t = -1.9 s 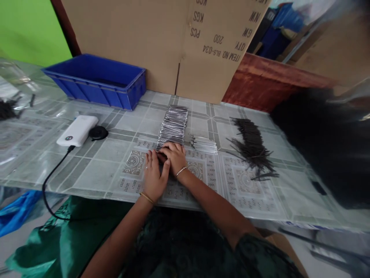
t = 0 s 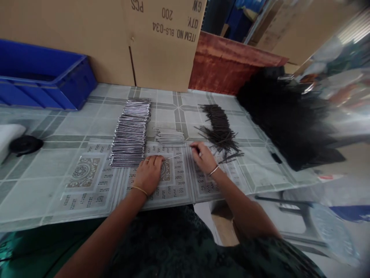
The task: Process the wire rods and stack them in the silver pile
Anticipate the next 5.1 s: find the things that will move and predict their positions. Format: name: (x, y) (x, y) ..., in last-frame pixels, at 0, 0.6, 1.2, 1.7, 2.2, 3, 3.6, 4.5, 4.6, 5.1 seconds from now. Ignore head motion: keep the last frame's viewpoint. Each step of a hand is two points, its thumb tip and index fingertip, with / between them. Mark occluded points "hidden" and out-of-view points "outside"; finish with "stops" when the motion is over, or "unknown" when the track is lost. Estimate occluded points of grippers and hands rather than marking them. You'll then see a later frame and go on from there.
thin black sleeve: (195, 147) (192, 159) (171, 162) hidden hidden hidden hidden hidden hidden hidden
thin silver wire rod: hidden hidden hidden hidden hidden (175, 157) (172, 159) (173, 161) (171, 163) (128, 159)
thin black sleeve: hidden hidden hidden hidden hidden (219, 128) (191, 158) (187, 161) (180, 162) (130, 158)
left hand: (161, 164)/(163, 161) (161, 165)/(164, 161) (164, 164)/(163, 155) (123, 160)/(117, 148) (158, 163)/(163, 153) (167, 164)/(168, 159) (164, 165)/(166, 162) (165, 166)/(169, 163) (167, 166)/(170, 164) (122, 161)/(112, 146)
right hand: (194, 150)/(189, 146) (186, 161)/(184, 159) (171, 165)/(170, 162) (117, 154)/(119, 151) (218, 154)/(211, 152) (216, 132)/(212, 129) (185, 159)/(181, 157) (182, 163)/(178, 160) (179, 164)/(174, 161) (125, 160)/(128, 160)

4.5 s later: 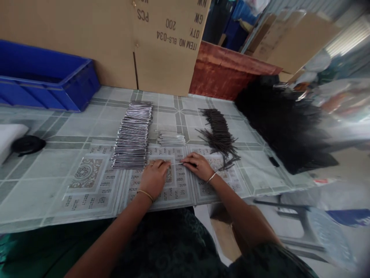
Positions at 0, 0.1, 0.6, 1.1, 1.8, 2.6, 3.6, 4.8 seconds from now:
thin silver wire rod: (175, 163) (173, 165) (132, 159) hidden hidden hidden hidden hidden
thin black sleeve: (189, 163) (183, 164) (134, 159) hidden hidden hidden hidden hidden
thin silver wire rod: hidden hidden hidden hidden hidden (165, 137) (171, 162) (173, 165)
thin black sleeve: hidden hidden hidden hidden hidden hidden (193, 150) (189, 163)
left hand: (168, 167)/(171, 165) (169, 167)/(173, 165) (128, 162)/(117, 147) (123, 155)/(114, 146) (133, 157)/(118, 144) (141, 160)/(136, 142) (162, 168)/(164, 166) (163, 172)/(167, 168)
right hand: (185, 164)/(180, 162) (181, 166)/(177, 162) (129, 160)/(131, 161) (130, 168)/(144, 147) (152, 140)/(150, 129) (163, 138)/(161, 137) (191, 151)/(185, 150) (185, 165)/(180, 163)

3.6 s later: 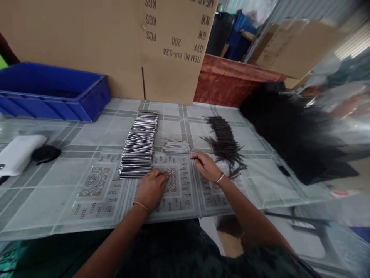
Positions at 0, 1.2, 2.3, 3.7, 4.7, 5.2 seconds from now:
thin black sleeve: (197, 159) (194, 172) hidden hidden hidden hidden
left hand: (167, 177)/(168, 175) (168, 181)/(171, 176) (135, 175)/(126, 162) (165, 181)/(171, 177) (168, 179)/(171, 178) (168, 179)/(171, 178)
right hand: (196, 160)/(190, 158) (189, 174)/(185, 172) (141, 160)/(137, 147) (180, 174)/(176, 166) (195, 171)/(191, 169) (194, 175)/(191, 173)

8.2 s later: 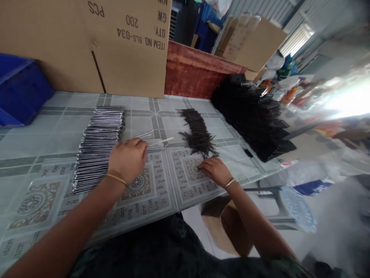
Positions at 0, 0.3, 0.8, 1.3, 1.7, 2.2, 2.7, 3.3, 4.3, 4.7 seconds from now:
thin silver wire rod: (158, 142) (159, 177) (148, 177) (149, 176) (150, 176) (151, 177) (143, 182) hidden hidden hidden
thin black sleeve: hidden hidden (189, 135) (183, 138) (174, 169) (174, 170) (151, 179) hidden hidden hidden
thin silver wire rod: (143, 134) (143, 134) (143, 134) (143, 134) (143, 134) (143, 134) (143, 134) (143, 134) (169, 133) (229, 155)
left hand: (148, 148)/(148, 151) (146, 186)/(148, 185) (138, 186)/(139, 184) (137, 185)/(139, 183) (137, 185)/(138, 184) (136, 185)/(139, 183) (136, 187)/(140, 184) (88, 190)/(80, 178) (102, 185)/(91, 167) (138, 151)/(140, 147)
right hand: (202, 170)/(198, 168) (183, 156)/(180, 154) (184, 136)/(184, 132) (179, 141)/(178, 138) (167, 172)/(165, 169) (167, 172)/(164, 170) (150, 181)/(147, 178) (82, 173)/(82, 169) (178, 139)/(176, 136) (233, 160)/(236, 160)

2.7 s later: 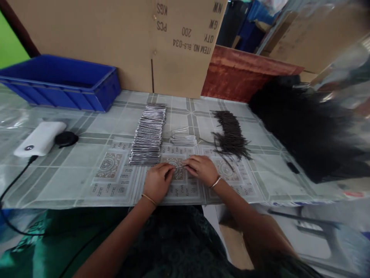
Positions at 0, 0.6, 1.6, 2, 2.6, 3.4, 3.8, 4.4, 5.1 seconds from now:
thin silver wire rod: (179, 129) (179, 129) (206, 129) (267, 162) (274, 174) hidden hidden hidden hidden
thin black sleeve: hidden hidden hidden hidden hidden hidden hidden (211, 144) (194, 170)
left hand: (174, 169)/(176, 168) (141, 162)/(136, 153) (152, 160)/(149, 144) (178, 141)/(179, 138) unknown
right hand: (184, 168)/(182, 165) (138, 149)/(138, 146) (215, 135)/(213, 133) (272, 168)/(276, 169) (279, 176)/(279, 172) (227, 172)/(226, 163) (219, 159)/(217, 153) (214, 149)/(208, 147) (189, 171)/(184, 167)

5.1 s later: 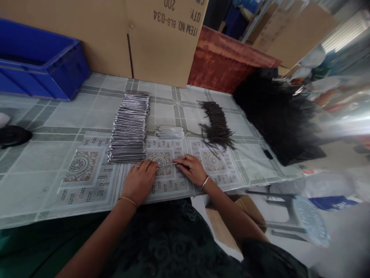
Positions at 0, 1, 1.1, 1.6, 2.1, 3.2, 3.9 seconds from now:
thin silver wire rod: (166, 164) (156, 163) (147, 165) (124, 163) hidden hidden hidden
thin black sleeve: (183, 164) (163, 163) (152, 164) (127, 164) hidden hidden hidden
left hand: (157, 169)/(157, 167) (152, 169)/(152, 162) (140, 168)/(137, 157) (117, 174)/(108, 162) (111, 164)/(96, 147) (130, 163)/(110, 142) (159, 166)/(149, 142)
right hand: (177, 165)/(171, 161) (161, 167)/(157, 162) (155, 166)/(154, 165) (138, 169)/(129, 161) (108, 157)/(101, 152) (226, 154)/(226, 151) (224, 161)/(221, 157)

